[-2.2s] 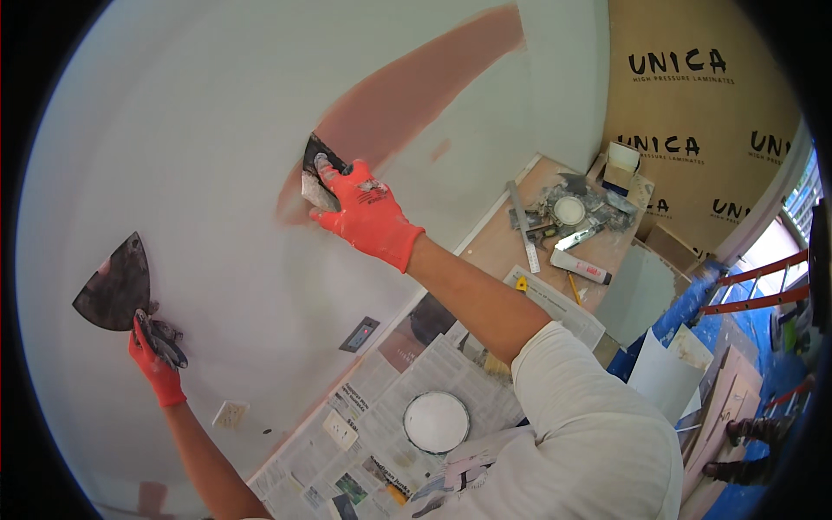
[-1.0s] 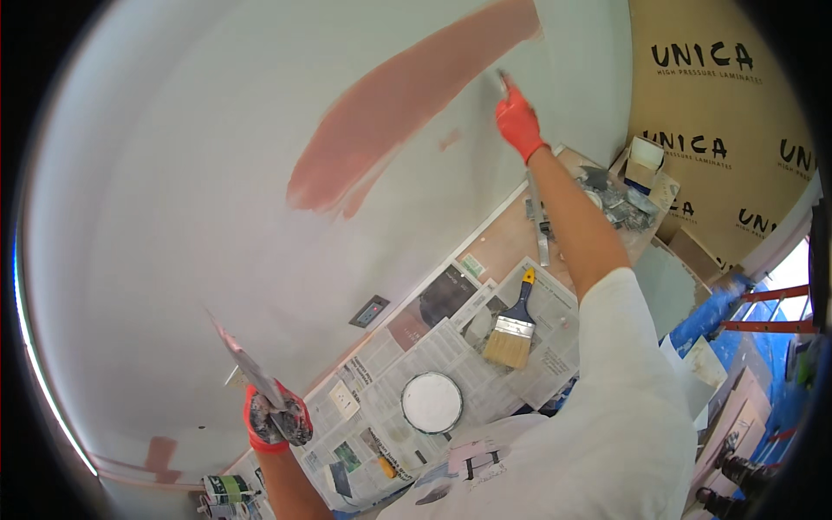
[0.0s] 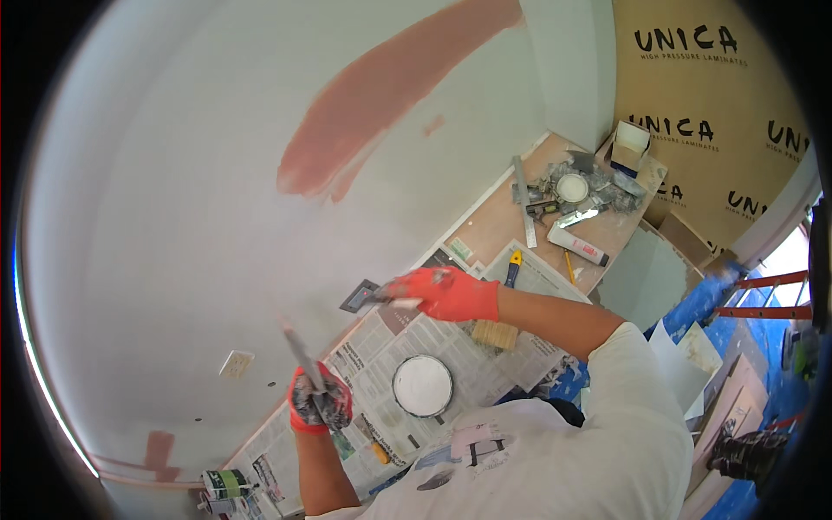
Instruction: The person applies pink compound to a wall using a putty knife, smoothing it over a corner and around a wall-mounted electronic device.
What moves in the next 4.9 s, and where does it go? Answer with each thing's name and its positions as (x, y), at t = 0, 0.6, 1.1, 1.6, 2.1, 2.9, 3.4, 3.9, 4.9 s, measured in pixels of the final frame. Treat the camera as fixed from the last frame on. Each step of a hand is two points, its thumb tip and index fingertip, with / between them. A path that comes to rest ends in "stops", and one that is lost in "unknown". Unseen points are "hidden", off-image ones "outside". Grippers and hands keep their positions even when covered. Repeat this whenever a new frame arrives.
wide metal putty knife with dark handle: (312, 370) (368, 324) (353, 370) (324, 384) (307, 394) (290, 406) (308, 383) (314, 363) (321, 390)
black rectangular scraper with white grip: (390, 298) (399, 303) (385, 337) (375, 27) (368, 306) (443, 148) outside outside (363, 93)
left hand: (298, 374)/(324, 387) (372, 354)/(354, 335) (335, 395)/(352, 394) (315, 406)/(327, 399) (308, 416)/(322, 412) (282, 426)/(297, 426) (304, 402)/(317, 417) (310, 383)/(324, 384) (312, 406)/(325, 417)
right hand: (422, 303)/(384, 288) (412, 309)/(398, 293) (431, 345)/(380, 351) (379, 46)/(386, 22) (372, 299)/(369, 290) (451, 175)/(455, 142) (529, 13)/outside (517, 7)/outside (359, 122)/(370, 87)

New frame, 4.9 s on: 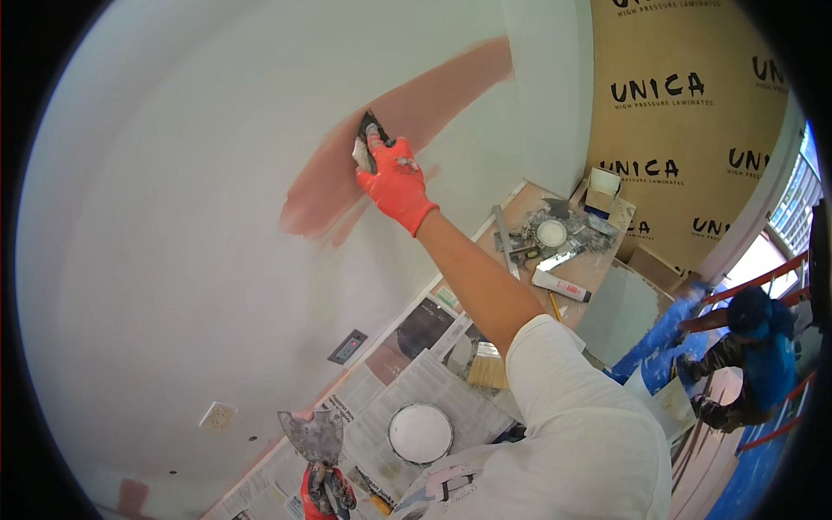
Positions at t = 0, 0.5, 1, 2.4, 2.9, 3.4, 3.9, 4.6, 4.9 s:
wide metal putty knife with dark handle: (317, 447) (316, 478) (301, 493) outside (303, 511) (313, 481) (338, 488) (342, 483) (339, 474)
black rectangular scraper with white grip: (369, 140) (301, 205) (334, 397) (389, 467) (379, 458) stops
narrow putty knife with yellow-orange handle: (369, 494) (369, 494) (369, 494) (369, 494) (366, 481) (367, 479) (367, 479) (379, 415) (387, 356)
left hand: (309, 463)/(324, 474) (313, 494)/(327, 496) (301, 512)/(316, 505) outside outside (324, 505)/(320, 492) (336, 513)/(339, 506) (343, 502)/(343, 493) (338, 495)/(341, 485)
right hand: (362, 170)/(374, 135) (304, 237)/(308, 197) (344, 380)/(334, 381) (395, 467)/(389, 454) (368, 497)/(358, 472) (362, 480)/(362, 465) (361, 481)/(360, 471) (380, 419)/(378, 404) (384, 363)/(390, 349)

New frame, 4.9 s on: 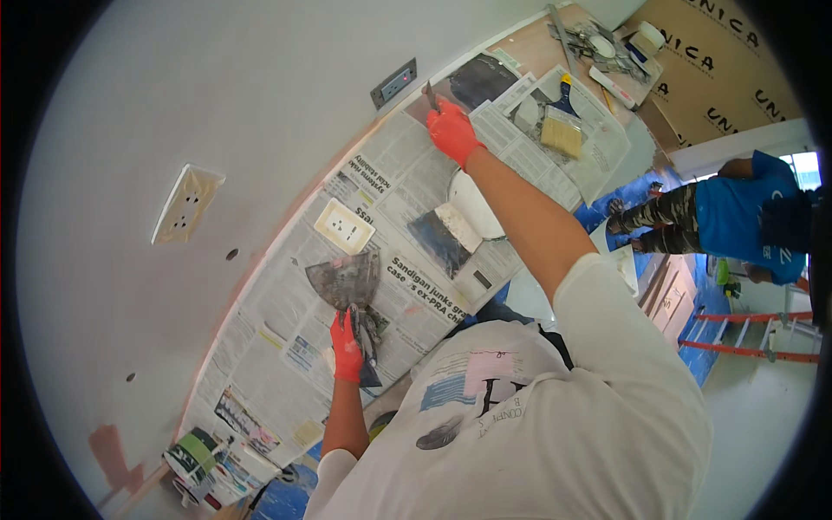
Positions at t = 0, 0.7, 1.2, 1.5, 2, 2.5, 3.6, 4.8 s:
wide metal putty knife with dark handle: (348, 290) (352, 294) (353, 290) (353, 288) (351, 289) (354, 291) (353, 289) (336, 261)
narrow putty knife with yellow-orange handle: (435, 107) (414, 117) (388, 127) (373, 134) (373, 160) (429, 96) (397, 138) (442, 263)
left hand: (353, 321)/(352, 306) (357, 325)/(354, 309) (358, 323)/(356, 306) (357, 322)/(359, 307) (352, 325)/(351, 306) (356, 324)/(355, 306) (354, 324)/(352, 306) (333, 299)/(334, 283)
right hand: (431, 114)/(434, 101) (411, 105)/(421, 99) (384, 117)/(396, 112) (369, 127)/(383, 121) (375, 147)/(384, 139) (421, 101)/(427, 89) (388, 136)/(393, 126) (455, 268)/(432, 252)

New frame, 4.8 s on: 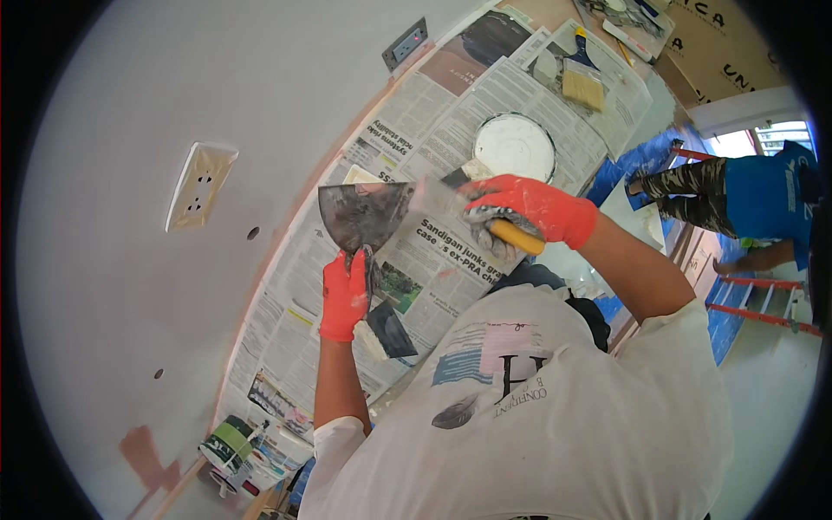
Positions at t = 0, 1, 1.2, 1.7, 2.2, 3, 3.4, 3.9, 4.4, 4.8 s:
wide metal putty knife with dark handle: (363, 227) (438, 239) (438, 243) (440, 241) (443, 238) (444, 237) (443, 237) (442, 238) (435, 237) (345, 261)
narrow putty knife with yellow-orange handle: (478, 218) (445, 87) (432, 80) (418, 71) (408, 60) (404, 71) (397, 65) (414, 68) (462, 185) (474, 148)
left hand: (362, 268)/(362, 251) (424, 270)/(421, 245) (426, 271)/(422, 247) (431, 271)/(424, 246) (432, 267)/(425, 243) (433, 266)/(424, 242) (433, 265)/(426, 239) (433, 266)/(424, 241) (418, 283)/(414, 253) (338, 274)/(349, 281)
right hand: (491, 224)/(465, 209) (443, 72)/(432, 83) (432, 67)/(419, 76) (418, 82)/(408, 80) (409, 51)/(401, 61) (413, 56)/(401, 67) (402, 48)/(391, 63) (422, 53)/(410, 69) (488, 188)/(450, 183) (473, 163)/(458, 141)

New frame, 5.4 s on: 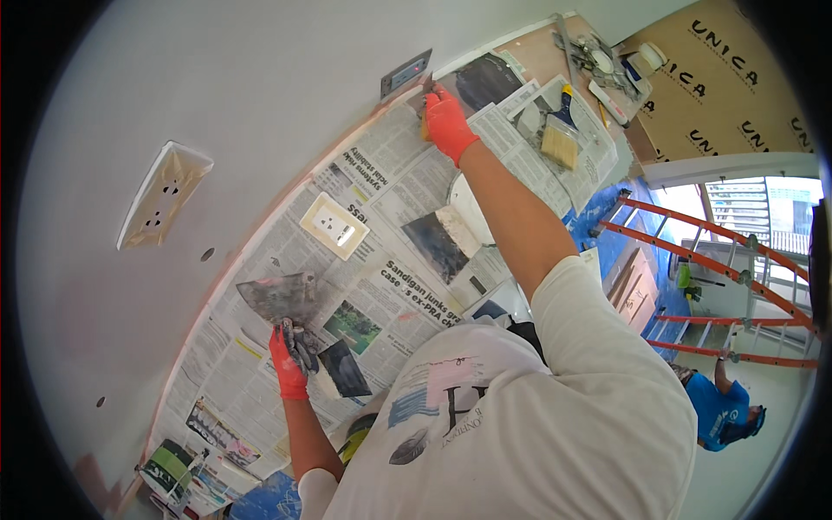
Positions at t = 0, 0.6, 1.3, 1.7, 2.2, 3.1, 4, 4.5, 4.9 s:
wide metal putty knife with dark handle: (282, 308) (287, 306) (296, 293) (294, 302) (293, 298) (306, 305) (311, 303) (318, 298) (357, 316)
narrow putty knife with yellow-orange handle: (428, 108) (455, 87) (442, 105) (423, 112) (388, 132) (354, 228) (415, 116) (440, 164) (434, 278)
left hand: (280, 326)/(293, 329) (296, 331)/(294, 320) (293, 311)/(305, 317) (297, 322)/(303, 325) (295, 320)/(302, 323) (291, 308)/(311, 321) (294, 304)/(320, 314) (302, 301)/(326, 322) (334, 310)/(355, 326)
right hand: (425, 95)/(425, 87) (451, 82)/(445, 86) (438, 100)/(449, 87) (420, 98)/(428, 89) (385, 116)/(395, 107) (354, 249)/(331, 217) (419, 109)/(409, 112) (439, 161)/(425, 155) (460, 299)/(437, 278)

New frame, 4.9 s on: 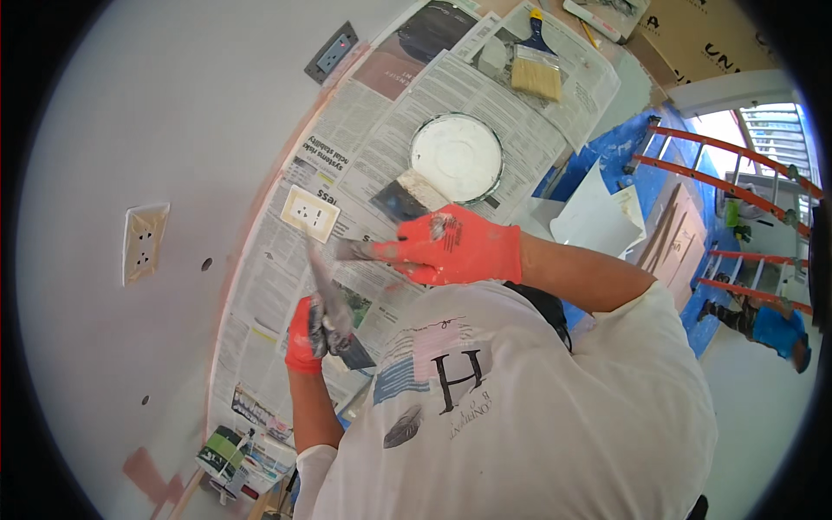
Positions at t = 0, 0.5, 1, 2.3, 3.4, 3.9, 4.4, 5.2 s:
wide metal putty knife with dark handle: (331, 298) (416, 280) (354, 250) (336, 260) (336, 262) (339, 254) (319, 188) (428, 32)
narrow putty knife with yellow-orange handle: (377, 253) (473, 219) (487, 178) (439, 50) (385, 19) (408, 20) (433, 117) (551, 82)
left hand: (305, 296)/(334, 306) (395, 276)/(418, 307) (342, 266)/(372, 283) (332, 277)/(345, 281) (334, 280)/(347, 281) (333, 270)/(348, 277) (296, 188)/(317, 213) (435, 34)/(450, 36)
right hand: (414, 269)/(376, 253) (494, 245)/(480, 211) (488, 177)/(472, 149) (439, 55)/(437, 40) (382, 25)/(387, 16) (405, 26)/(403, 15) (462, 95)/(432, 88) (555, 76)/(547, 66)

